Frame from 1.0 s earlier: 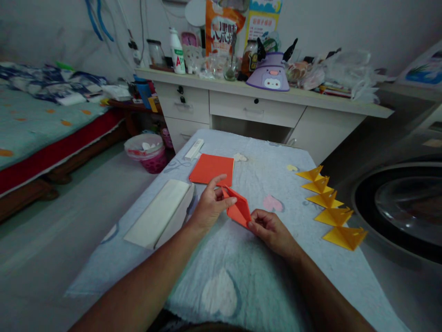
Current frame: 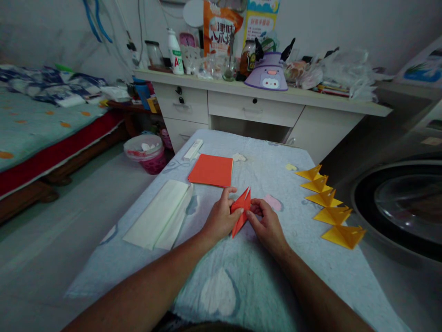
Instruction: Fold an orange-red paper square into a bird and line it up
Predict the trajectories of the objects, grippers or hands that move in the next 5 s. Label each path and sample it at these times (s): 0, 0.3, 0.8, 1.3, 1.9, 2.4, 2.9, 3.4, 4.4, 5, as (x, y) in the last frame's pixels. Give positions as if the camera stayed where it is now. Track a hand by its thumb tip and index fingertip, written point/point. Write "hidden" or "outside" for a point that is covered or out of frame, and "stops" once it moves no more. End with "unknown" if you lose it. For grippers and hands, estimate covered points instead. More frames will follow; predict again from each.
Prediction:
orange-red folded paper bird: (241, 211) (238, 212) (240, 209) (238, 201) (238, 200) (241, 209) (241, 210) (239, 210) stops
left hand: (241, 210)/(238, 193) (235, 210)/(237, 195) (240, 214)/(242, 211) (240, 215)/(244, 210) (238, 216)/(244, 209) (237, 215)/(242, 208) (236, 216)/(244, 204) (241, 207)/(237, 190) (241, 209)/(240, 208) (241, 208)/(239, 208)
right hand: (248, 212)/(248, 205) (247, 216)/(244, 208) (250, 217)/(242, 208) (248, 206)/(240, 200) (250, 203)/(239, 197) (244, 194)/(237, 192) (244, 195)/(239, 193) (245, 191)/(247, 188) (246, 192)/(244, 191) (242, 191)/(245, 194)

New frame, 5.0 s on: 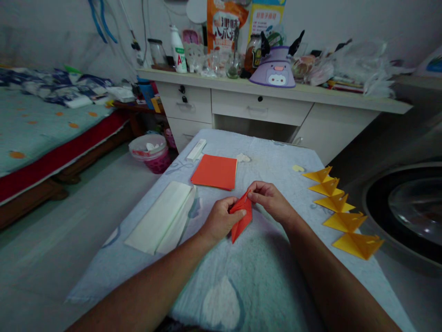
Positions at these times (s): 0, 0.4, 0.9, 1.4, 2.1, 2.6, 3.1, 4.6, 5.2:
left hand: (246, 212)/(243, 212) (247, 212)/(244, 212) (249, 214)/(245, 215) (245, 211)/(244, 211) (247, 212)/(244, 217) (243, 208)/(239, 194) (243, 216)/(246, 215) (243, 228)/(247, 214) (245, 236)/(247, 214)
right hand: (247, 195)/(250, 198) (245, 202)/(247, 202) (250, 194)/(254, 198) (241, 204)/(245, 201) (255, 181)/(251, 193) (242, 203)/(246, 199) (246, 203)/(248, 183) (248, 214)/(255, 188) (248, 211)/(257, 187)

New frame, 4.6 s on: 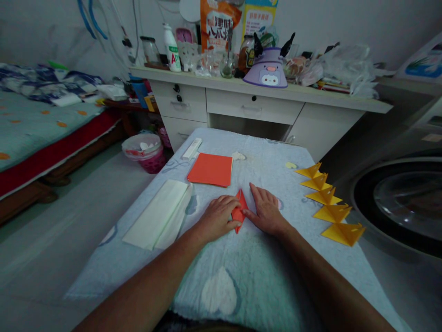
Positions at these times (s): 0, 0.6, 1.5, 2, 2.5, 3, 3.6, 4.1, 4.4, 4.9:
left hand: (239, 223)/(242, 209) (241, 230)/(242, 210) (231, 211)/(237, 210) (232, 204)/(231, 205) (231, 203)/(232, 202) (234, 204)/(238, 204) (229, 204)/(237, 203) (231, 201)/(235, 198) (235, 204)/(233, 196) (238, 202)/(239, 195)
right hand: (243, 209)/(250, 185) (243, 206)/(251, 184) (246, 214)/(242, 212) (245, 205)/(246, 209) (245, 203)/(247, 203) (241, 204)/(243, 204) (245, 205)/(245, 201) (244, 205)/(246, 202) (243, 207)/(245, 205) (243, 204)/(242, 206)

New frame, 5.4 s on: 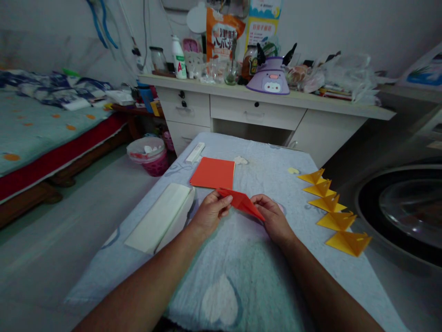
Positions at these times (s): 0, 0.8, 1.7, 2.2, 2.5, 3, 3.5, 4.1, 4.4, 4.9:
orange-red folded paper bird: (241, 202) (253, 209) (242, 213) (240, 205) stops
left hand: (234, 198)/(230, 196) (238, 208)/(237, 193) (234, 217)/(240, 217) (234, 211)/(233, 212) (233, 208)/(232, 211) (231, 208)/(230, 211) (229, 207)/(229, 212) (235, 205)/(240, 208) (235, 207)/(238, 209) (234, 210)/(234, 207)
right hand: (253, 204)/(250, 205) (251, 208)/(252, 207) (251, 219)/(244, 217) (247, 211)/(246, 214) (246, 208)/(248, 213) (248, 208)/(249, 213) (248, 208)/(249, 213) (247, 209)/(248, 212) (247, 207)/(247, 207) (242, 208)/(248, 203)

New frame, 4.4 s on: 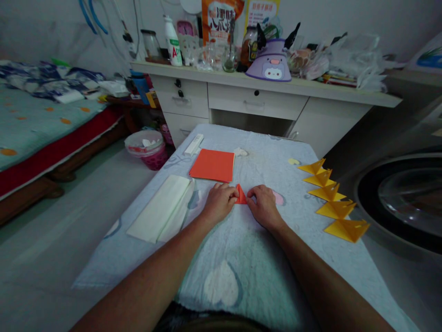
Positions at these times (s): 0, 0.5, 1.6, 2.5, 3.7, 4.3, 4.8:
orange-red folded paper bird: (240, 196) (239, 195) (241, 200) (241, 205) (242, 207) stops
left hand: (235, 198)/(237, 200) (234, 201)/(234, 197) (236, 200)/(235, 192) (243, 200)/(242, 202) (242, 200)/(246, 202) (244, 200)/(248, 203) (246, 201)/(248, 204)

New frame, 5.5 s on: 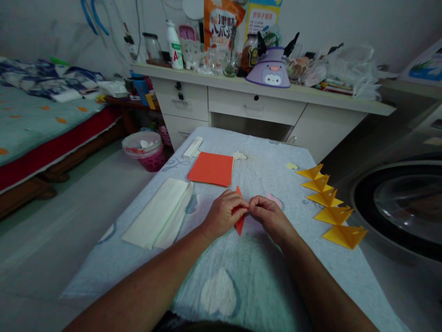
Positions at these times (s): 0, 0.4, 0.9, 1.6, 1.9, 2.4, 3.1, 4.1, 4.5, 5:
left hand: (247, 208)/(248, 211) (247, 207)/(248, 211) (245, 209)/(248, 211) (243, 208)/(246, 210) (242, 207)/(245, 210) (242, 209)/(243, 204) (241, 203)/(240, 204) (243, 211)/(248, 213) (242, 206)/(245, 206) (242, 208)/(245, 210)
right hand: (249, 207)/(252, 210) (250, 205)/(252, 212) (250, 206)/(253, 213) (249, 209)/(250, 210) (252, 206)/(251, 204) (248, 206)/(247, 207) (250, 206)/(247, 197) (253, 206)/(246, 200) (247, 210)/(245, 209) (250, 207)/(250, 208)

